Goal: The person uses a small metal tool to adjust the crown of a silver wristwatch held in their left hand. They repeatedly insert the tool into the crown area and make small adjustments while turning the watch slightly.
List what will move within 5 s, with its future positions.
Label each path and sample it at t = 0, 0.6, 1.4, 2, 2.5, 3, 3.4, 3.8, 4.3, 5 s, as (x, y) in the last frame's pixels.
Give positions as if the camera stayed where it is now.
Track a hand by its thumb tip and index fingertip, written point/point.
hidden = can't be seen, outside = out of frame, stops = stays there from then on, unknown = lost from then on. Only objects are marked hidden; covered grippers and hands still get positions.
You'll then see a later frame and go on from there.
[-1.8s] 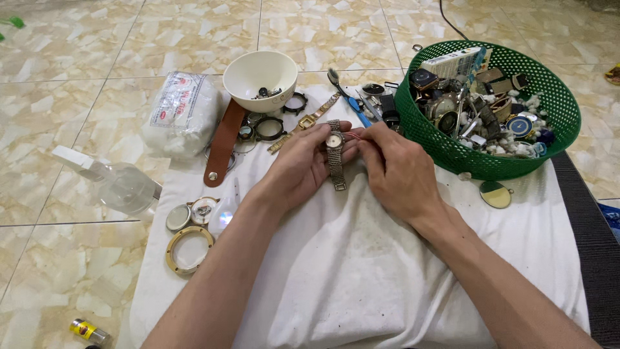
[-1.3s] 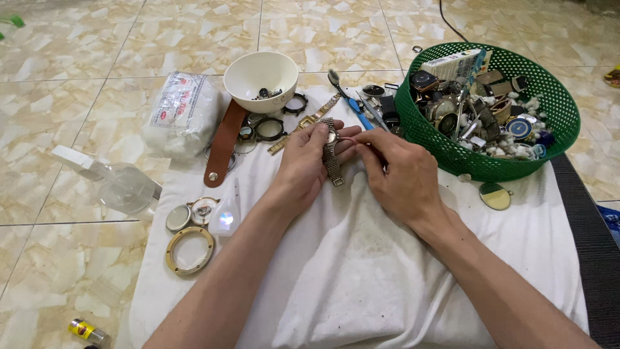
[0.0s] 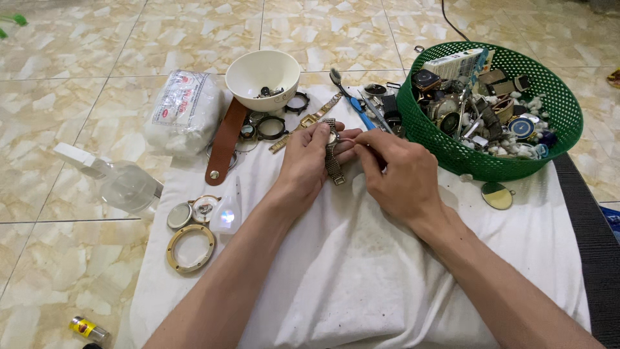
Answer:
left hand: (328, 122)/(347, 126) (323, 123)/(343, 124) (323, 124)/(341, 126) (323, 124)/(339, 125) (333, 129)/(339, 115) (331, 120)/(351, 117) (328, 124)/(353, 127) stops

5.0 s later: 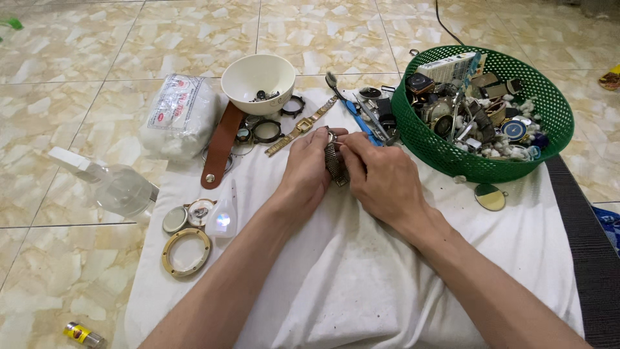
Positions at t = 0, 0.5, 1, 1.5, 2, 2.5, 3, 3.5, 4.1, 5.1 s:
silver wristwatch: (332, 149) (332, 149) (332, 148) (333, 148) (333, 148) (333, 148) (335, 149) (323, 151) (310, 139) (312, 141)
pink iridescent tweezers: (346, 144) (346, 142) (347, 139) (346, 140) (346, 140) (346, 141) (346, 144) (368, 145) (368, 114) (373, 138)
left hand: (324, 127)/(347, 128) (324, 127)/(346, 128) (322, 127)/(344, 126) (325, 126)/(346, 127) (325, 128)/(345, 128) (330, 127)/(351, 127) (328, 126)/(349, 129) (311, 120)/(325, 121) (317, 115)/(315, 114) (342, 128)/(327, 119)
right hand: (345, 147)/(346, 153) (346, 143)/(343, 146) (352, 140)/(347, 142) (349, 140)/(345, 144) (350, 142)/(345, 145) (350, 142)/(345, 147) (347, 145)/(344, 148) (358, 143)/(367, 143) (352, 157)/(356, 147) (361, 139)/(366, 121)

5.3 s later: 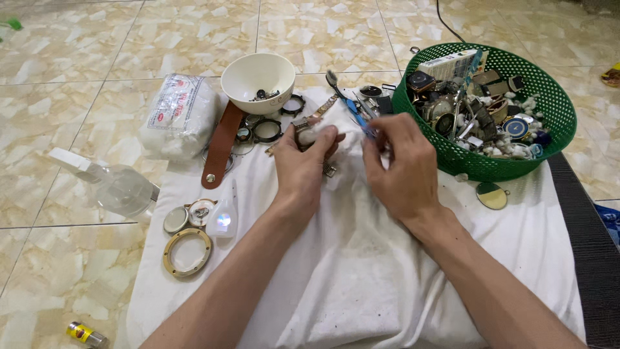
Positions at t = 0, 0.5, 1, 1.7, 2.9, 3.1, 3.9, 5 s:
silver wristwatch: (308, 138) (295, 156) (307, 156) (332, 142) (335, 148) stops
pink iridescent tweezers: (377, 136) (368, 131) (360, 126) (368, 140) (364, 156) stops
white cotton wad: (332, 120) (311, 104) (281, 120) stops
left hand: (337, 126)/(303, 120) (324, 149)/(302, 144) (306, 137)/(307, 132) (320, 128)/(342, 108) (304, 114)/(346, 128) (303, 112)/(345, 127) (300, 112)/(344, 127) (297, 111)/(346, 127)
right hand: (370, 138)/(369, 129) (339, 128)/(319, 104) (344, 129)/(334, 114) (372, 138)/(364, 134) (360, 149)/(358, 157) (362, 149)/(355, 152) stops

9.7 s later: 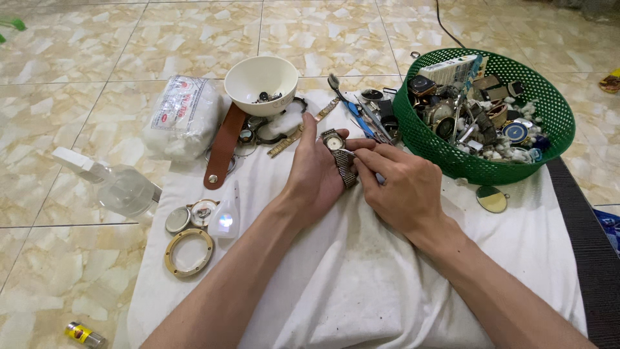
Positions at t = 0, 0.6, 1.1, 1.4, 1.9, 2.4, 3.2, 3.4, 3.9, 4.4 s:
pink iridescent tweezers: (364, 163) (366, 162) (365, 162) (364, 162) (364, 163) (365, 161) (362, 163) (363, 164) (372, 139) (373, 135)
left hand: (303, 114)/(346, 132) (301, 111)/(347, 130) (300, 112)/(348, 130) (301, 112)/(347, 131) (300, 113)/(345, 131) (300, 111)/(348, 130) (302, 114)/(346, 131) (302, 114)/(350, 131) (352, 155)/(364, 138) (350, 140)/(353, 139)
right hand: (358, 155)/(353, 158) (358, 153)/(355, 157) (359, 153)/(356, 157) (357, 154)/(355, 156) (355, 155)/(351, 156) (358, 152)/(354, 153) (357, 154)/(353, 159) (355, 155)/(351, 157) (371, 142)/(368, 138) (377, 139)/(374, 124)

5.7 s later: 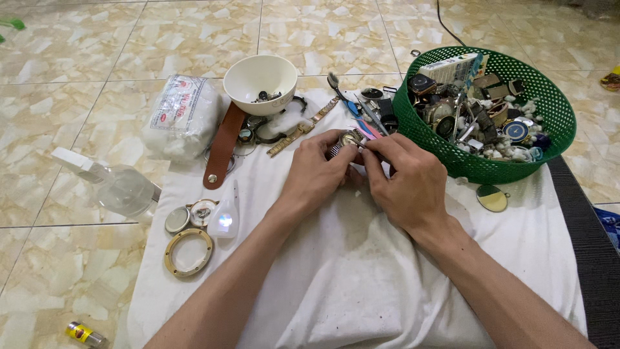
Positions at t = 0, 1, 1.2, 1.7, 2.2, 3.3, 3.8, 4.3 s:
left hand: (354, 148)/(360, 136) (354, 148)/(363, 139) (357, 151)/(364, 140) (358, 149)/(367, 141) (361, 151)/(369, 144) (349, 136)/(363, 133) (347, 136)/(360, 127) (352, 140)/(359, 130)
right hand: (368, 147)/(366, 149) (368, 149)/(365, 151) (369, 148)/(365, 150) (370, 147)/(365, 149) (375, 144)/(370, 145) (379, 142)/(376, 141) stops

